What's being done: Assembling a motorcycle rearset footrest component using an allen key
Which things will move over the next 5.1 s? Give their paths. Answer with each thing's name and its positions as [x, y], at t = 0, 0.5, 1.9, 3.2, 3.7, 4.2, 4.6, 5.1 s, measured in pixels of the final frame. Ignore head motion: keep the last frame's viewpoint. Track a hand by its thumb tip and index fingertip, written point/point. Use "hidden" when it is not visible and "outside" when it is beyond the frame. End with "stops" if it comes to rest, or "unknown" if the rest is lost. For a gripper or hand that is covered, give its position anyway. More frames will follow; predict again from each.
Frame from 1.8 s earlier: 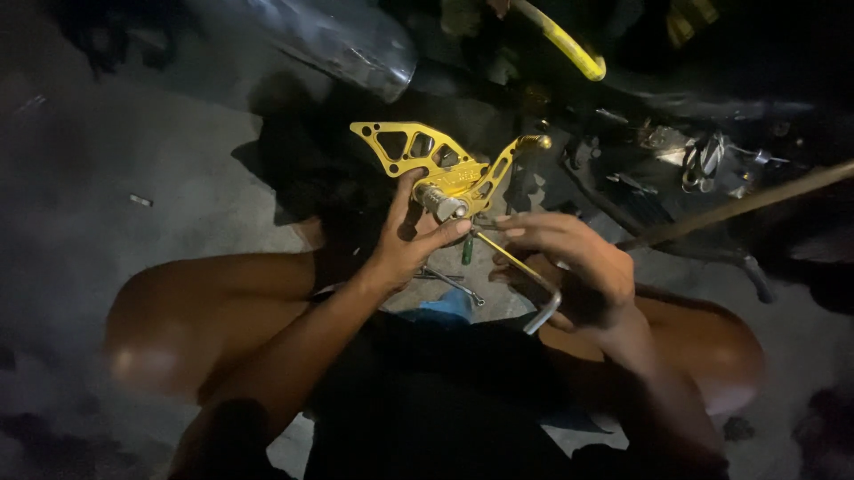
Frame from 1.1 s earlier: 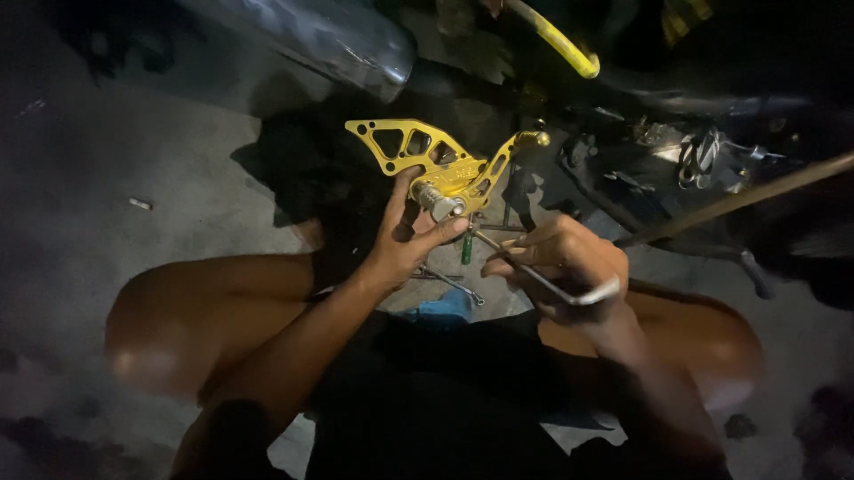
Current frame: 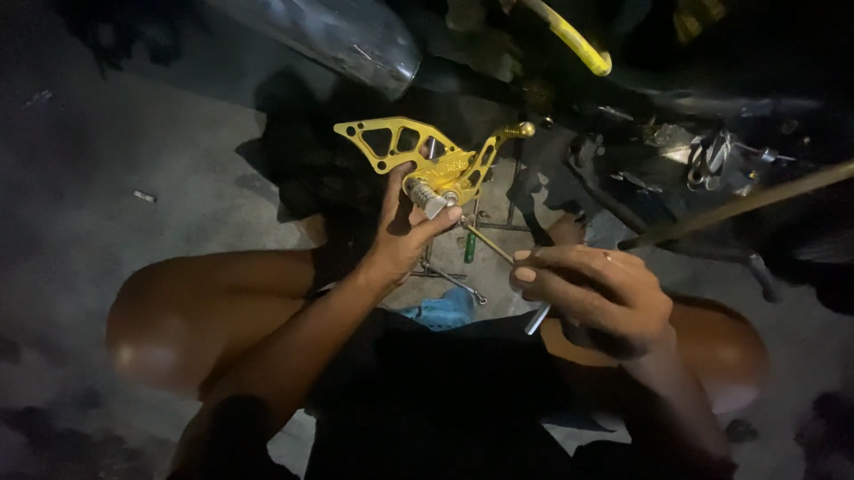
gold rearset footrest assembly: [434, 165] [426, 167] [405, 155] [413, 185] [409, 177] [422, 171] [446, 173] [433, 165]
long L-shaped allen key: [511, 260] [516, 265] [569, 262] [590, 270] [579, 252] [591, 252] [602, 266] [604, 247]
left hand: [458, 212]/[416, 162] [467, 197]/[437, 174] [330, 122]/[465, 129] [279, 136]/[472, 115] [317, 136]/[461, 102] [309, 141]/[475, 108] [322, 130]/[481, 141] [326, 130]/[481, 102]
right hand: [556, 307]/[521, 278] [545, 307]/[528, 283] [581, 324]/[594, 270] [647, 267]/[642, 245] [634, 268]/[634, 246] [660, 331]/[661, 251] [678, 278]/[698, 251] [663, 243]/[701, 215]

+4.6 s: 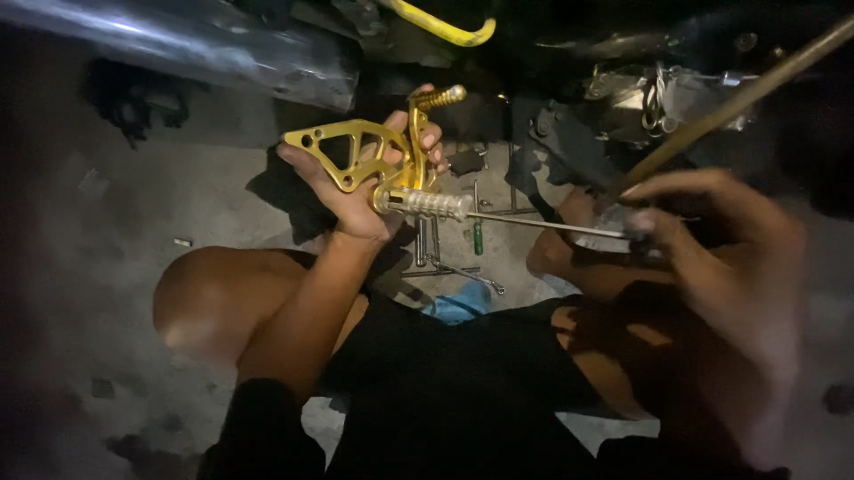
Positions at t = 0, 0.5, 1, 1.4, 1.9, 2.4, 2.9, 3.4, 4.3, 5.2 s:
long L-shaped allen key: [555, 225] [552, 206] [558, 215] [559, 203] [547, 192] [547, 220] [545, 198] [545, 212] [543, 196] [545, 189]
left hand: [282, 145]/[399, 125] [290, 146]/[426, 100] [299, 155]/[431, 98] [281, 150]/[428, 98] [279, 165]/[407, 86] [280, 154]/[428, 97] [274, 146]/[420, 90] [276, 146]/[427, 98] [285, 155]/[414, 86] [277, 149]/[419, 86]
right hand: [631, 223]/[643, 192] [611, 192]/[633, 155] [617, 186]/[625, 218] [635, 218]/[625, 179] [615, 250]/[607, 181] [620, 221]/[614, 192] [610, 210]/[623, 170] [615, 235]/[608, 212] [616, 229]/[609, 194] [627, 192]/[618, 188]

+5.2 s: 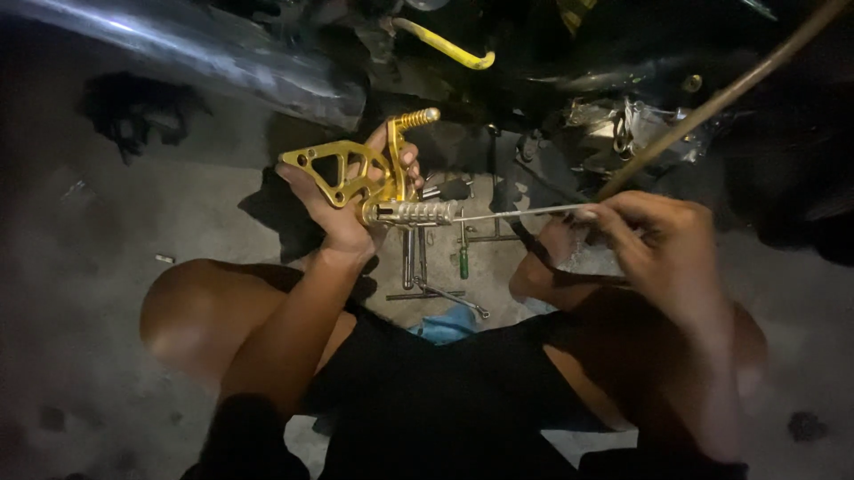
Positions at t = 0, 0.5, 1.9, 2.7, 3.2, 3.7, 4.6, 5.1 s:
long L-shaped allen key: [523, 213] [518, 225] [522, 230] [518, 208] [520, 216] [519, 212] [485, 195] [508, 200]
left hand: [277, 170]/[410, 119] [285, 172]/[409, 122] [296, 164]/[422, 126] [293, 159]/[401, 113] [282, 173]/[402, 110] [280, 177]/[383, 97] [384, 216]/[402, 166] [278, 155]/[358, 138]
right hand: [596, 217]/[587, 213] [590, 243]/[576, 218] [580, 208]/[591, 222] [569, 233]/[566, 196] [577, 184]/[590, 225] [567, 232]/[565, 164] [539, 183]/[545, 180] [564, 207]/[548, 180]

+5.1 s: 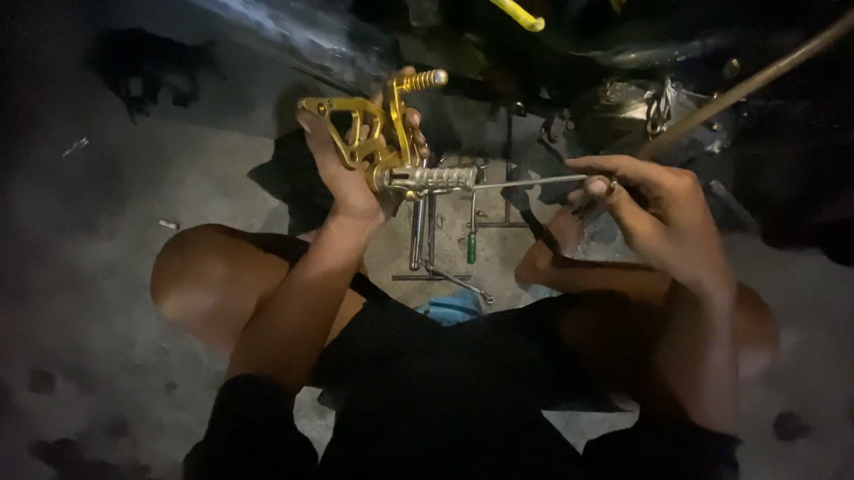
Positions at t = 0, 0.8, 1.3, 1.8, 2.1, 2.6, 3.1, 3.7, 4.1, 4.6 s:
gold rearset footrest assembly: [383, 140] [373, 141] [378, 135] [381, 135] [375, 135] [388, 148] [399, 154] [405, 162] [421, 168] [417, 168]
long L-shaped allen key: [531, 181] [544, 189] [529, 187] [513, 177] [514, 174] [522, 198] [543, 204] [557, 178] [556, 167] [556, 178]
left hand: [298, 120]/[383, 107] [285, 121]/[374, 98] [295, 84]/[369, 76] [322, 110]/[385, 89] [310, 86]/[350, 68] [336, 88]/[358, 81] [336, 95]/[363, 84] [355, 107]/[443, 126] [373, 136]/[367, 117] [395, 125]/[416, 137]
right hand: [589, 190]/[573, 162] [605, 141]/[586, 195] [590, 186]/[589, 149] [564, 172]/[560, 155] [578, 182]/[566, 137] [577, 159]/[565, 191] [603, 207]/[597, 174] [606, 159]/[610, 137] [619, 144]/[623, 133] [620, 162]/[619, 124]

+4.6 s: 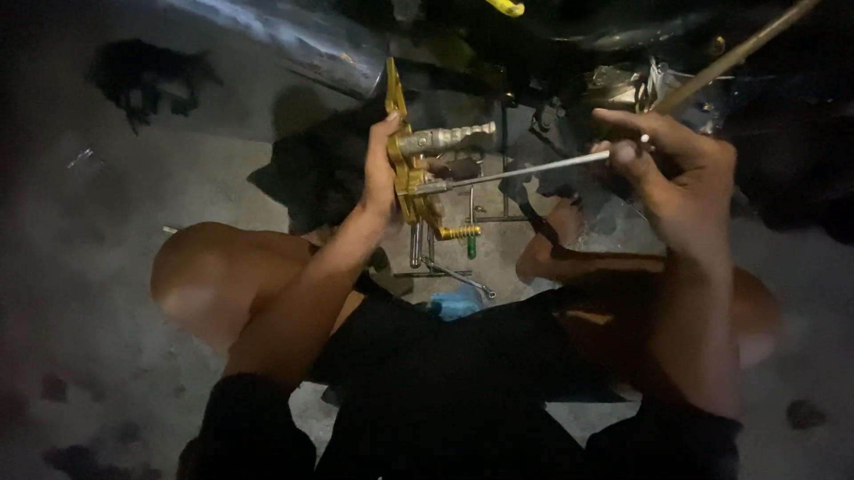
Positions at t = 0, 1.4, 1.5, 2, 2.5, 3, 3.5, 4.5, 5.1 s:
gold rearset footrest assembly: [412, 163] [392, 150] [391, 147] [423, 141] [426, 136] [425, 141] [419, 132] [406, 124] [385, 145]
long L-shaped allen key: [547, 167] [518, 179] [520, 176] [547, 155] [565, 151] [562, 155] [560, 142] [548, 130] [473, 269]
left hand: [389, 120]/[411, 132] [364, 106]/[383, 114] [362, 105]/[402, 121] [416, 136]/[436, 135] [405, 148]/[433, 145] [405, 151]/[436, 143] [425, 153]/[433, 140] [422, 152]/[413, 128] [389, 148]/[378, 135]
right hand: [610, 148]/[608, 110] [580, 171]/[572, 174] [580, 161]/[570, 165] [620, 133]/[615, 109] [622, 161]/[648, 102] [636, 160]/[638, 89] [617, 149]/[616, 111] [639, 130]/[638, 120] [508, 253]/[517, 246]

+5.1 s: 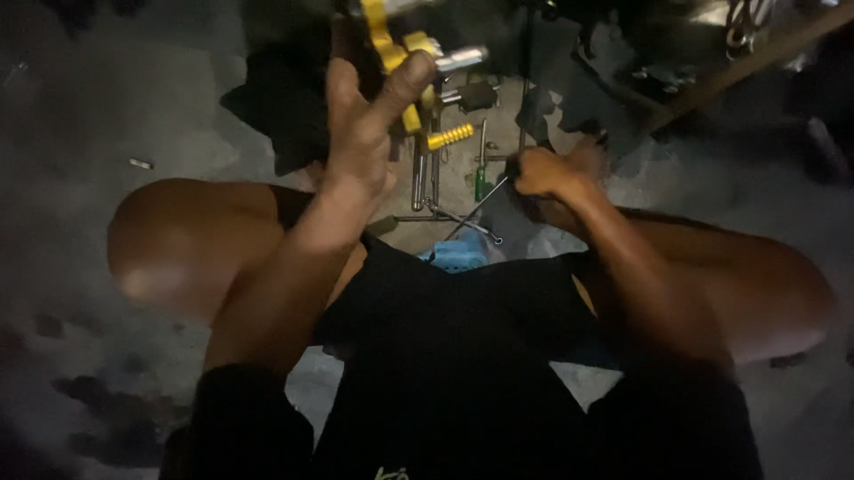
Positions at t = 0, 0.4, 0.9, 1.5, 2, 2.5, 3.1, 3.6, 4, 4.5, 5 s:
gold rearset footrest assembly: [406, 64] [404, 61] [378, 76] [389, 65] [448, 56] [423, 59] [410, 67] [400, 89] [417, 82] [439, 91] [438, 87]
long L-shaped allen key: [484, 201] [482, 174] hidden hidden hidden [489, 141] [489, 141] [489, 141] [489, 141] hidden hidden
slim silver socket: hidden hidden hidden hidden hidden hidden hidden hidden [570, 54] [514, 94] [507, 93]
dark metal socket: hidden hidden hidden hidden [566, 96] [545, 84] hidden hidden hidden hidden hidden
left hand: [416, 74]/[392, 45] [425, 81]/[420, 56] [365, 67]/[383, 36] [391, 34]/[413, 27] [481, 102]/[417, 22] [435, 77]/[384, 15] [424, 78]/[380, 53] [384, 60]/[397, 78] [382, 52]/[441, 72] [406, 74]/[448, 87] [445, 93]/[433, 64]
right hand: [523, 183]/[533, 175] [508, 155]/[507, 145] [470, 148]/[478, 140] [471, 149]/[479, 128] [576, 81]/[588, 66] [555, 72]/[551, 68] [452, 151]/[453, 130] [485, 127]/[478, 114] [565, 53]/[589, 26] [531, 96]/[543, 104] [524, 84]/[525, 95]

